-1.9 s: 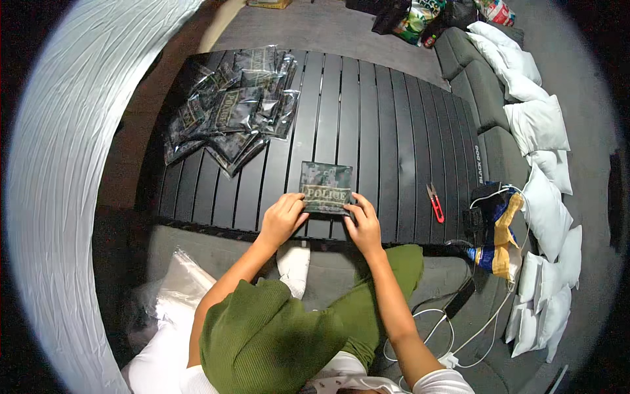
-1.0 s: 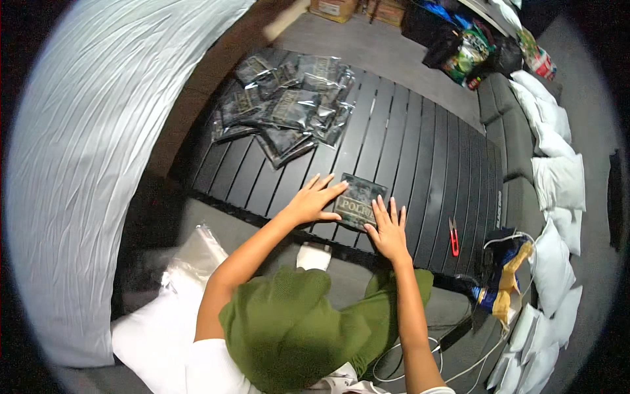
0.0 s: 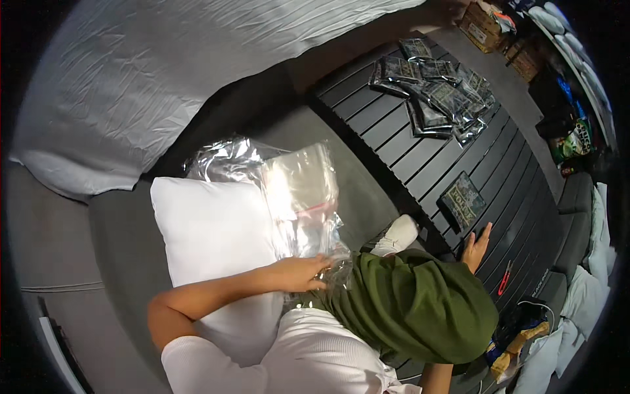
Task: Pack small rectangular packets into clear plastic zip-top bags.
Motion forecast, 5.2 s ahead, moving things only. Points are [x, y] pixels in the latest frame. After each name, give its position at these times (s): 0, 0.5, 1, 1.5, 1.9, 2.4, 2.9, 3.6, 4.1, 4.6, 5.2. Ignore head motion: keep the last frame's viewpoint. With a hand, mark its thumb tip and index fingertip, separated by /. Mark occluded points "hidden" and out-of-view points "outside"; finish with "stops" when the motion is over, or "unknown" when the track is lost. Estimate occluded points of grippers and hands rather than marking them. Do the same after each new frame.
large clear bag holding a stack of small bags: [303, 202] [256, 122] [320, 111] [324, 143] [331, 138] [397, 113] [462, 156] [366, 130] [379, 113] [355, 138] [331, 132]
left hand: [324, 285]/[332, 255] [251, 53]/[265, 61] [365, 130]/[371, 115] [348, 171]/[350, 156] [336, 192]/[341, 164] [351, 68]/[374, 27] [442, 39]/[465, 62] [230, 56]/[263, 52] outside outside/[370, 19] [223, 8]/[281, 14]
right hand: [474, 233]/[490, 223] [474, 231]/[488, 221] [476, 237]/[488, 227] [458, 225]/[468, 215] [392, 197]/[393, 204] [420, 9]/[414, 9] [597, 238]/[599, 142] [524, 124]/[497, 108] [569, 118]/[551, 90] [439, 136]/[427, 103] [552, 171]/[546, 164]

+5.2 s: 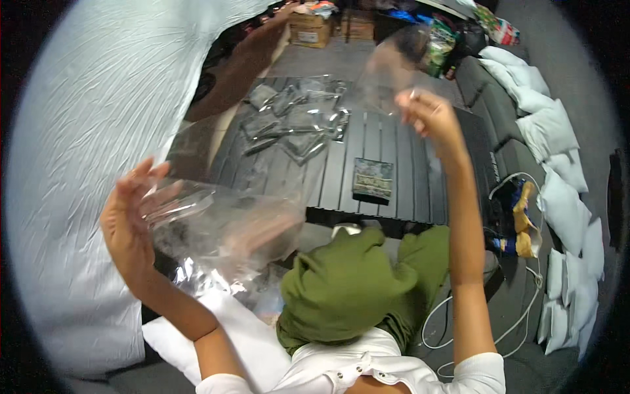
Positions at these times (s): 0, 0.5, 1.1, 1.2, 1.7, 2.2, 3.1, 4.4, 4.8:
large clear bag holding a stack of small bags: [231, 217] [235, 220] [245, 214] [244, 215] [218, 209] [184, 233] [190, 239] [189, 226] [189, 226]
small clear plastic bag: [389, 71] [428, 179] [443, 181] [441, 181] [410, 190] hidden hidden [411, 221] [379, 184]
left hand: [116, 188]/[147, 168] [108, 185]/[132, 164] [114, 181]/[135, 163] [112, 183]/[133, 163] [81, 193]/[100, 177] [89, 234]/[95, 225] [99, 253]/[95, 263] [398, 224]/[405, 226] [364, 177]/[367, 162]
right hand: [404, 101]/[399, 101] [432, 198]/[427, 199] [427, 207]/[440, 180] [423, 208]/[433, 180] [416, 204]/[409, 186] [415, 195]/[411, 188] [417, 199]/[416, 189] [409, 227]/[411, 216] [392, 203]/[387, 193]

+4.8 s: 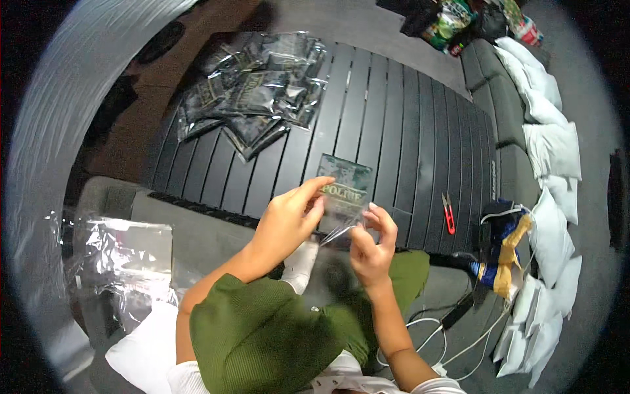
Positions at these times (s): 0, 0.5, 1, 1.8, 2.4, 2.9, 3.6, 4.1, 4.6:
small clear plastic bag: [343, 212] [327, 192] [317, 161] [280, 174] [282, 184] [284, 173] [278, 214] [293, 216] [295, 216]
left hand: [321, 202]/[329, 180] [316, 188]/[337, 173] [322, 213]/[326, 186] [297, 203]/[299, 176] [292, 224]/[297, 189] [268, 205]/[281, 182] [307, 192]/[318, 180] [326, 210]/[334, 194] [334, 198]/[335, 188]
right hand: [357, 233]/[352, 226] [322, 230]/[311, 219] [318, 182]/[306, 176] [327, 188]/[304, 172] [269, 223]/[261, 192] [280, 219]/[271, 198] [333, 235]/[329, 222] [348, 215]/[349, 213] [352, 198]/[347, 197]

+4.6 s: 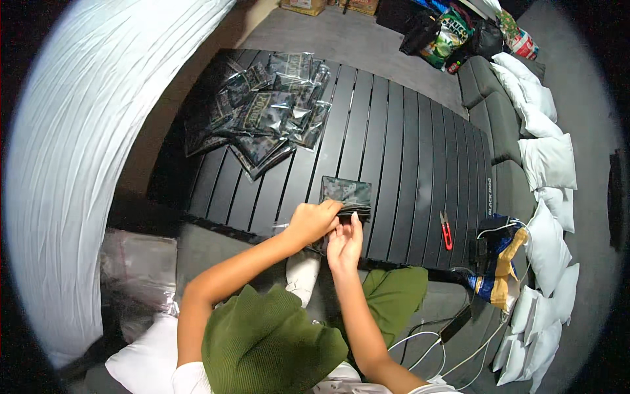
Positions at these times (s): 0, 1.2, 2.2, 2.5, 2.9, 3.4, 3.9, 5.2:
camouflage POLICE packet: [345, 198] [363, 245] [345, 261] [350, 240] [358, 241] [356, 236] [363, 240] [337, 226]
small clear plastic bag: [298, 234] [301, 157] [320, 188] [323, 199] [333, 207] [343, 211] [359, 223] [335, 223]
left hand: [335, 218]/[337, 208] [289, 175]/[296, 166] [301, 207]/[317, 183] [319, 226]/[334, 206] [325, 241]/[343, 226] [330, 261]/[351, 245] [335, 267]/[349, 234] [323, 226]/[328, 216]
right hand: [353, 218]/[348, 217] [378, 248]/[375, 244] [369, 261]/[359, 250] [372, 243]/[357, 230] [374, 248]/[363, 235] [372, 248]/[363, 239] [369, 253]/[361, 239] [338, 242]/[334, 226]

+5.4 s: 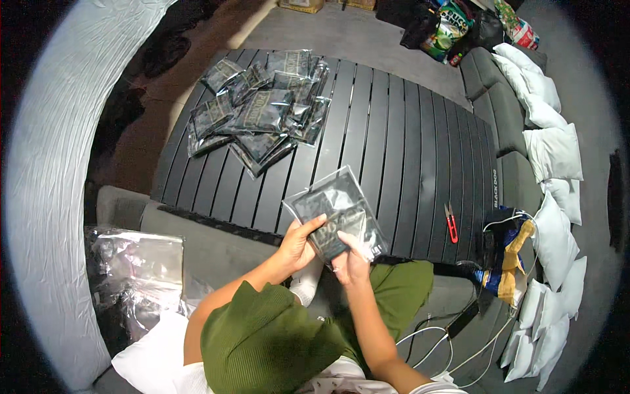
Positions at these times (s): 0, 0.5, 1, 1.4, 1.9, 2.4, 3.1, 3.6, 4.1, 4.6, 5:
camouflage POLICE packet: [335, 217] [332, 217] [340, 226] [348, 242] [335, 231] [332, 242] [337, 243] [332, 250] [337, 247] [323, 230] [304, 216]
small clear plastic bag: [336, 214] [332, 218] [340, 237] [351, 241] [336, 226] [332, 237] [337, 239] [332, 247] [337, 243] [323, 226] [305, 210]
thin adhesive liner strip: hidden hidden hidden hidden hidden hidden hidden hidden [349, 219] [421, 205] hidden
left hand: [323, 218]/[326, 209] [321, 221]/[325, 211] [316, 225]/[334, 219] [322, 229]/[333, 206] [317, 204]/[327, 202] [326, 218]/[332, 208] [331, 228]/[337, 217] [330, 234]/[333, 226] [334, 233]/[340, 223] [302, 201]/[308, 192] [281, 191]/[286, 183]
right hand: [339, 233]/[337, 217] [343, 241]/[338, 230] [371, 254]/[367, 237] [375, 232]/[368, 224] [373, 208]/[368, 199] [334, 209]/[333, 201] [348, 217]/[348, 214] [343, 228]/[345, 222] [356, 219]/[358, 218] [450, 207]/[446, 203] [373, 263]/[371, 265]

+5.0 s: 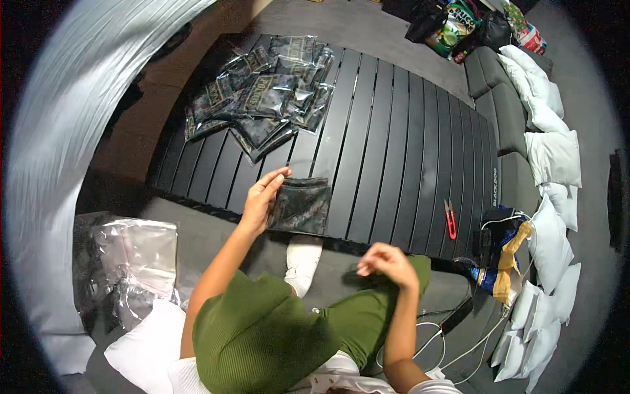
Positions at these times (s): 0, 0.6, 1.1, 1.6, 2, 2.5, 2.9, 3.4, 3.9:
camouflage POLICE packet: [299, 206] [305, 210] [325, 231] [322, 223] [323, 221] stops
small clear plastic bag: [300, 199] [306, 205] [325, 226] [323, 215] stops
left hand: [276, 180]/[282, 172] [293, 203]/[296, 183] [309, 209]/[315, 195] [303, 188]/[301, 183] [302, 178]/[301, 180] [299, 175]/[301, 176] [300, 174]/[302, 176] [298, 182]/[297, 179] [291, 192]/[293, 188]
right hand: [368, 256]/[367, 258] [353, 258]/[353, 248] [355, 221]/[355, 207] [351, 190]/[353, 192] [353, 183]/[353, 182] [359, 184]/[358, 183] [360, 184]/[359, 184] [360, 192]/[360, 191] [361, 202]/[359, 199]

